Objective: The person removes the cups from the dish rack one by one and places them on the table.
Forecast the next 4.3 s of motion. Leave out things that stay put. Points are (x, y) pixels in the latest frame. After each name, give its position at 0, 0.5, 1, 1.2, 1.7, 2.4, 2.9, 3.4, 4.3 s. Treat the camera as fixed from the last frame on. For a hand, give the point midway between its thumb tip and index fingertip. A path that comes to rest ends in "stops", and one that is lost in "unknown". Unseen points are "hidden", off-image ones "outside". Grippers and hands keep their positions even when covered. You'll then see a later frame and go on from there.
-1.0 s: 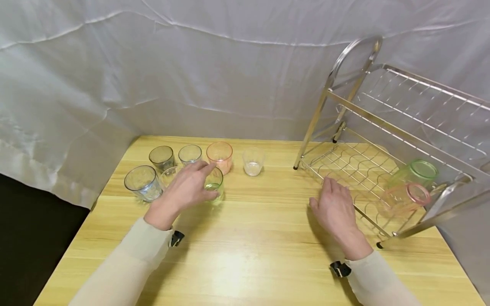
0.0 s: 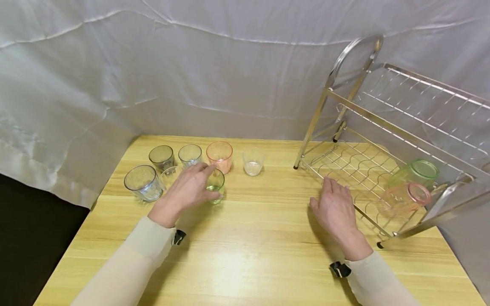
right hand: (322, 187) (323, 187) (323, 187) (322, 187) (323, 187) (354, 167) (392, 168) (386, 172) (377, 172)

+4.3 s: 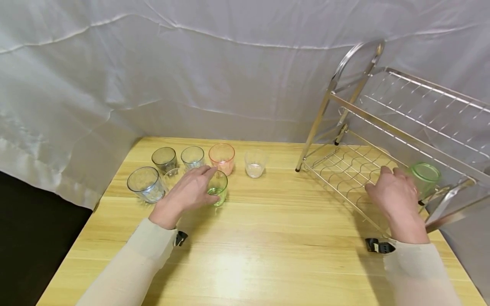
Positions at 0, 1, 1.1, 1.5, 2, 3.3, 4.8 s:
pink glass cup: (406, 200) (405, 199) (403, 198) (380, 181) (362, 172) (285, 184) (269, 188)
right hand: (379, 175) (388, 188) (389, 187) (380, 170) (363, 164) (285, 180) (279, 180)

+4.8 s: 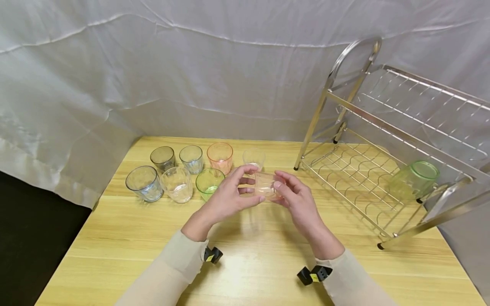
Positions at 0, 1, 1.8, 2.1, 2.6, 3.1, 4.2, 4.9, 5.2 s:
pink glass cup: (266, 186) (247, 180) (248, 188) stops
left hand: (263, 184) (253, 176) (255, 184) stops
right hand: (276, 178) (319, 180) (321, 187) (321, 188) (321, 188) (320, 188) (358, 151) (401, 150) (408, 152)

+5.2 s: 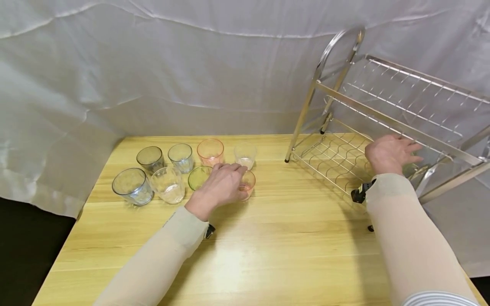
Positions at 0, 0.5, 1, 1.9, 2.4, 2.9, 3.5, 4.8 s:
green glass cup: (407, 168) (407, 168) (400, 166) (358, 144) (344, 145) (331, 149) (314, 157) (278, 184)
left hand: (249, 181) (249, 181) (249, 181) (248, 180) (247, 178) (245, 177) (245, 171) (262, 182)
right hand: (392, 138) (394, 149) (389, 149) (357, 136) (340, 136) (330, 139) (309, 149) (280, 171)

